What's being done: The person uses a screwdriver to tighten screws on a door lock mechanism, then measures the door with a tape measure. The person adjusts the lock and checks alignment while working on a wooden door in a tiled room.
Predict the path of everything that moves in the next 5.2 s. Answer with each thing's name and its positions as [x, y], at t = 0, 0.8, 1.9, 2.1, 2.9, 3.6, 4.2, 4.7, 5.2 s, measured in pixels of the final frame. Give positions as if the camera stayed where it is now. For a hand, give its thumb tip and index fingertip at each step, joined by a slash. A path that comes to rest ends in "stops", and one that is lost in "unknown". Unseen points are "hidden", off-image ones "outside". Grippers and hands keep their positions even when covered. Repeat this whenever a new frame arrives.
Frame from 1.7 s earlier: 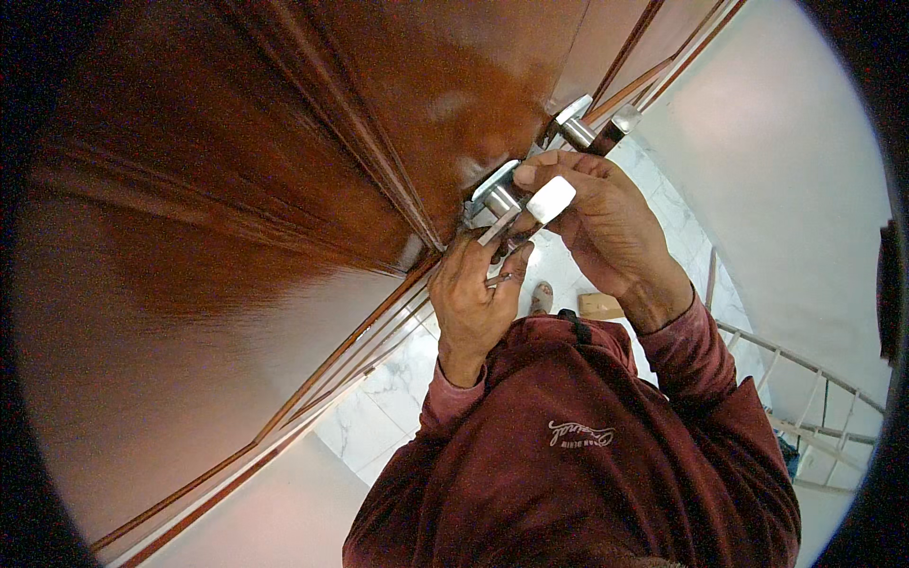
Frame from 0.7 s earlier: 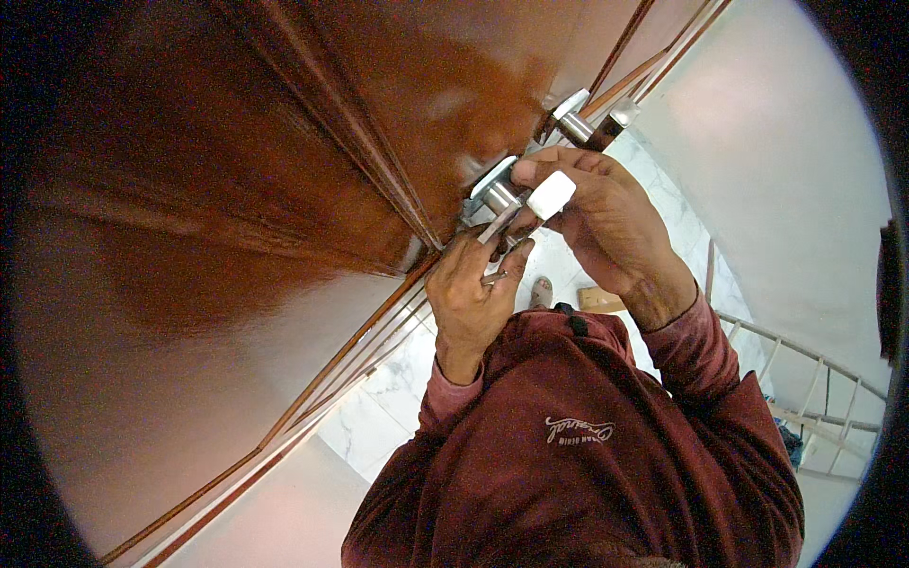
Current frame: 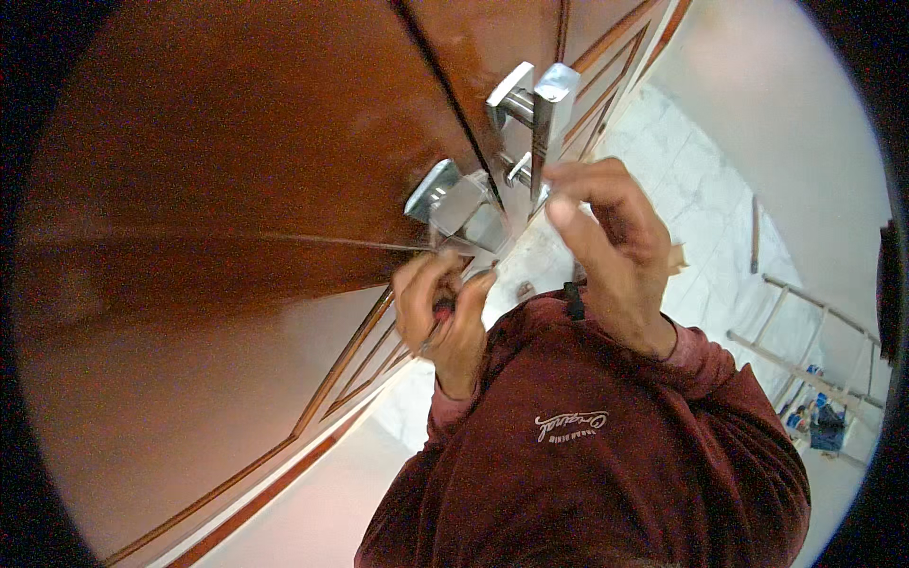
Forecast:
screwdriver with translucent purple handle: [438, 327] [413, 373] [424, 371] [424, 371] [435, 378] [470, 378] [490, 411] [532, 412] [530, 407]
brown wooden door leaf with chrome handle: [256, 241] [256, 241] [256, 241] [256, 241] [259, 343] [278, 349] [295, 398] [287, 402] [290, 414]
left hand: [489, 264]/[460, 247] [435, 329]/[426, 329] [448, 340]/[442, 347] [454, 348]/[449, 352] [472, 351]/[465, 344] [499, 361]/[494, 356] [527, 380]/[522, 380] [568, 382]/[564, 383] [561, 383]/[557, 383]
right hand: [549, 212]/[550, 201] [477, 258]/[462, 227] [438, 238]/[436, 220] [437, 247]/[432, 227] [470, 258]/[455, 262] [498, 263]/[488, 267] [466, 283]/[451, 292] [462, 274]/[450, 290] [471, 274]/[454, 284]

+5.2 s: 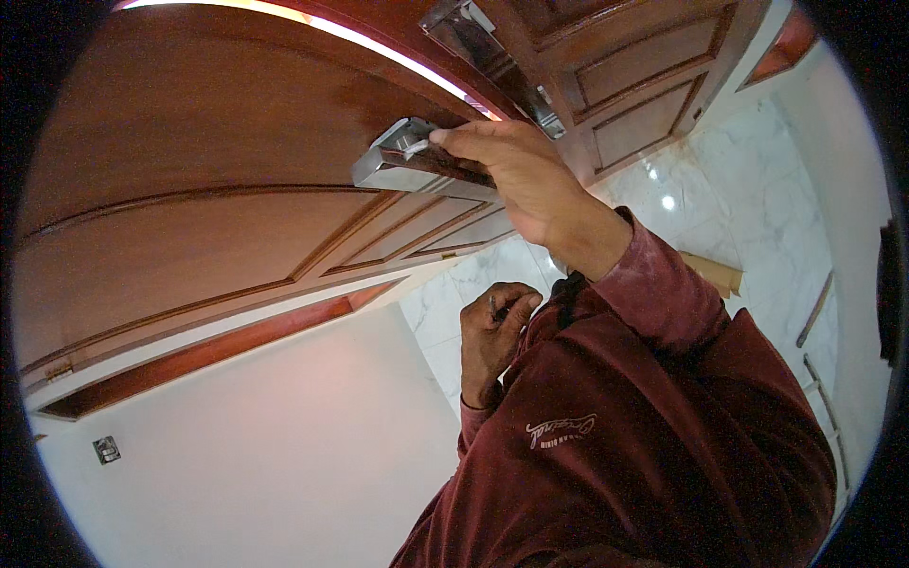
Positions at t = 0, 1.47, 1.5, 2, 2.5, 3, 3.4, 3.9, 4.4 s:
screwdriver with translucent purple handle: [494, 305] [486, 308] [482, 306] [503, 280] [490, 290] [383, 286] [364, 260] [395, 268] [404, 266]
left hand: [532, 297]/[530, 297] [525, 296]/[522, 296] [522, 294]/[518, 294] [520, 238]/[527, 242] [493, 251]/[501, 245] [375, 246]/[386, 242] [388, 221]/[392, 216] [432, 236]/[430, 229] [431, 239]/[431, 230]
right hand: [448, 141]/[436, 148] [475, 153]/[476, 153] [482, 155]/[484, 154] [552, 248]/[558, 248] [521, 264]/[526, 273] [461, 218]/[478, 187] [432, 201]/[443, 170] [453, 217]/[466, 189] [454, 220]/[464, 195]

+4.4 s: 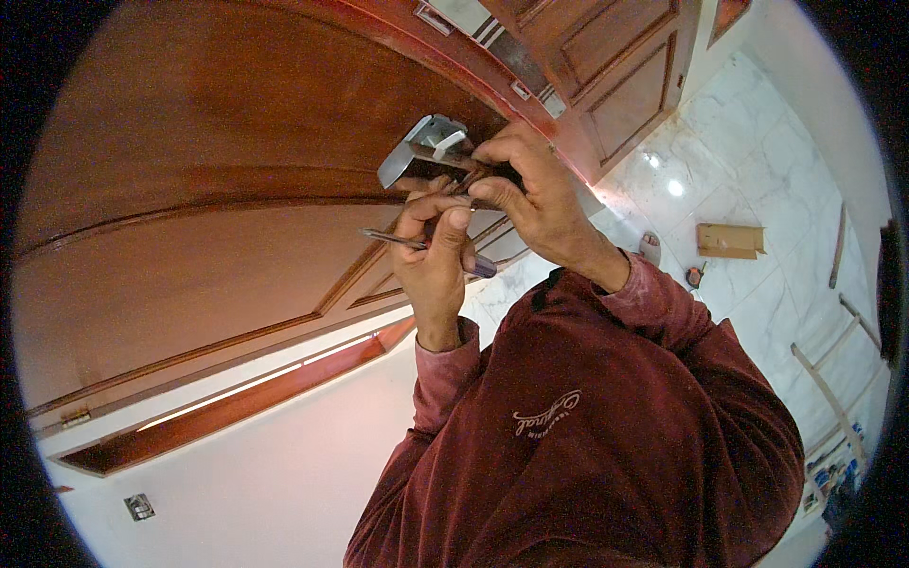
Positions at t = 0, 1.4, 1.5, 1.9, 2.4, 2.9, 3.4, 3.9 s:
screwdriver with translucent purple handle: [433, 250] [436, 218] [434, 218] [576, 320] [618, 330] [664, 266] [655, 277] [634, 342]
orange and black tape measure: [695, 275] [695, 275] [695, 275] [695, 275] [695, 275] [705, 259] [707, 264] [708, 279]
brown wooden door leaf with chrome handle: [298, 220] [314, 210] [311, 216] stops
left hand: [457, 212]/[455, 209] [442, 165]/[447, 166] [430, 163]/[434, 162] [584, 281]/[590, 281] [633, 318]/[635, 324] [677, 262]/[675, 266] [680, 249]/[667, 256] [656, 300]/[664, 310]
right hand: [477, 189]/[482, 163] [435, 122]/[440, 99] [436, 128]/[440, 105] [650, 249]/[649, 245] [673, 353]/[673, 355] [689, 279]/[705, 280] [685, 274]/[700, 280] [668, 315]/[682, 292]

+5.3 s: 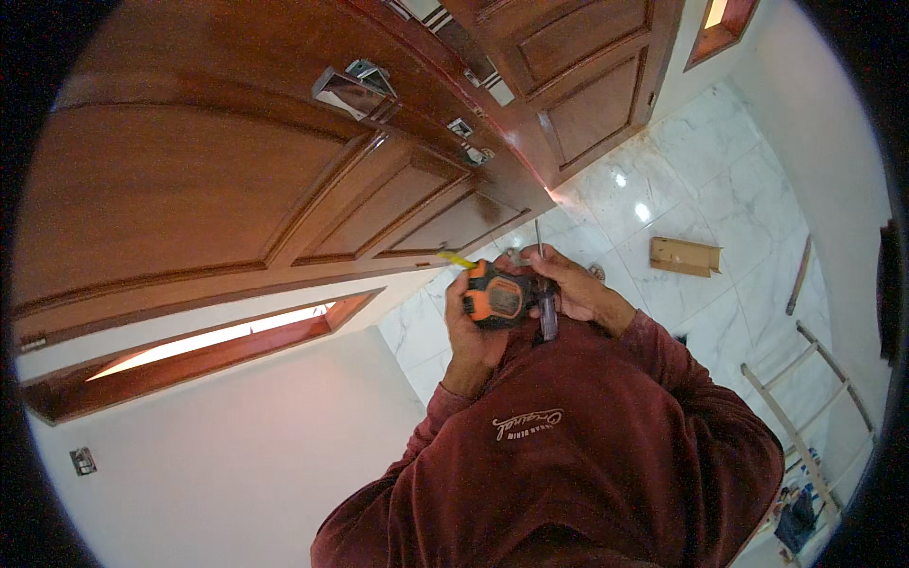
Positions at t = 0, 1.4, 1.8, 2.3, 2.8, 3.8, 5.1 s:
screwdriver with translucent purple handle: [545, 295] [480, 182] [477, 182] [499, 179] [519, 168] [548, 187] [595, 277]
orange and black tape measure: [496, 295] [426, 241] [448, 205] [453, 188] [437, 232] [395, 228] [393, 226]
left hand: [455, 274]/[491, 260] [400, 217]/[432, 215] [444, 182]/[461, 181] [465, 167]/[465, 164] [446, 202]/[450, 206] [408, 192]/[411, 203] [411, 193]/[413, 210]
right hand: [540, 251]/[525, 264] [466, 159]/[473, 159] [462, 157]/[469, 161] [494, 149]/[491, 149] [505, 138]/[512, 146] [548, 155]/[541, 159] [596, 255]/[592, 256]

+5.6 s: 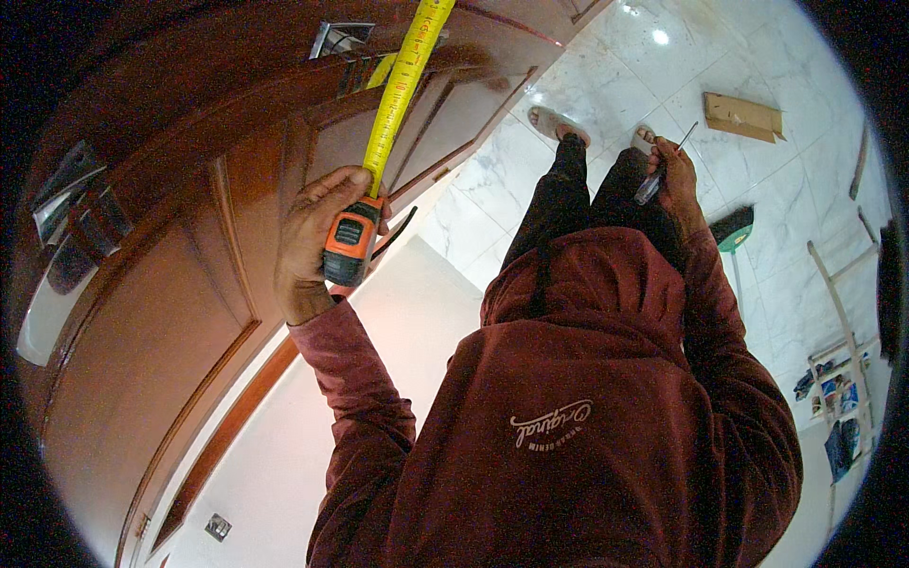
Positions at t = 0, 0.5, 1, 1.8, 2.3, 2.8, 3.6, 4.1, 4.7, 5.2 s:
screwdriver with translucent purple handle: [660, 170] [665, 174] [624, 102] [422, 86] [416, 60] [422, 46] [434, 41] [423, 66] [426, 47] [416, 59]
orange and black tape measure: [351, 244] [357, 249] [282, 311] [279, 291] [278, 284] [272, 283] [272, 279] [272, 293] [276, 301] [279, 307]
brown wooden door leaf with chrome handle: [192, 270] [192, 270] [192, 270] [192, 270] [192, 270] [195, 169] [184, 173] [175, 208] [164, 209] [145, 232]
left hand: [363, 173]/[379, 186] [371, 179]/[382, 189] [253, 242]/[278, 242] [244, 213]/[270, 222] [241, 206]/[270, 214] [236, 200]/[264, 210] [233, 193]/[264, 197] [244, 210]/[267, 219] [240, 220]/[267, 229] [239, 221]/[266, 229]
right hand: [659, 139]/[653, 140] [665, 141]/[656, 148] [599, 68]/[605, 76] [379, 84]/[375, 23] [380, 61]/[371, 10] [382, 47]/outside [389, 45]/outside [383, 71]/[366, 19] [381, 62]/[369, 6] [380, 72]/outside

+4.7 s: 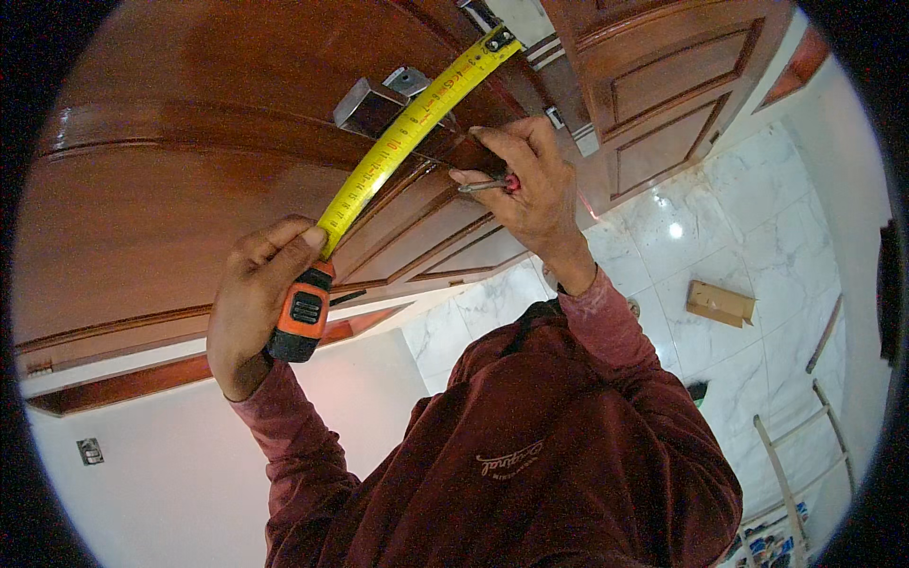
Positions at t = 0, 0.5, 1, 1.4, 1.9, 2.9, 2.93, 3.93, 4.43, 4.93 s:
screwdriver with translucent purple handle: [500, 183] [492, 190] [467, 167] [466, 173] [466, 170] [489, 182] [489, 181] [484, 180] [490, 165] [483, 159]
orange and black tape measure: [303, 311] [303, 317] [302, 324] [304, 323] [306, 322] [299, 298] [298, 297] [297, 298] [318, 339] [310, 330]
left hand: [314, 231]/[325, 252] [314, 232]/[325, 252] [312, 237]/[324, 259] [317, 235]/[330, 256] [319, 240]/[323, 254] [320, 228]/[323, 235] [320, 229]/[324, 235] [320, 228]/[321, 235] [320, 252]/[327, 267] [305, 233]/[318, 250]
right hand: [464, 178]/[481, 133] [462, 186]/[483, 123] [440, 167]/[468, 96] [439, 166]/[463, 101] [439, 167]/[460, 95] [460, 175]/[463, 99] [460, 174]/[463, 98] [459, 166]/[470, 97] [468, 166]/[473, 101] [453, 160]/[473, 95]

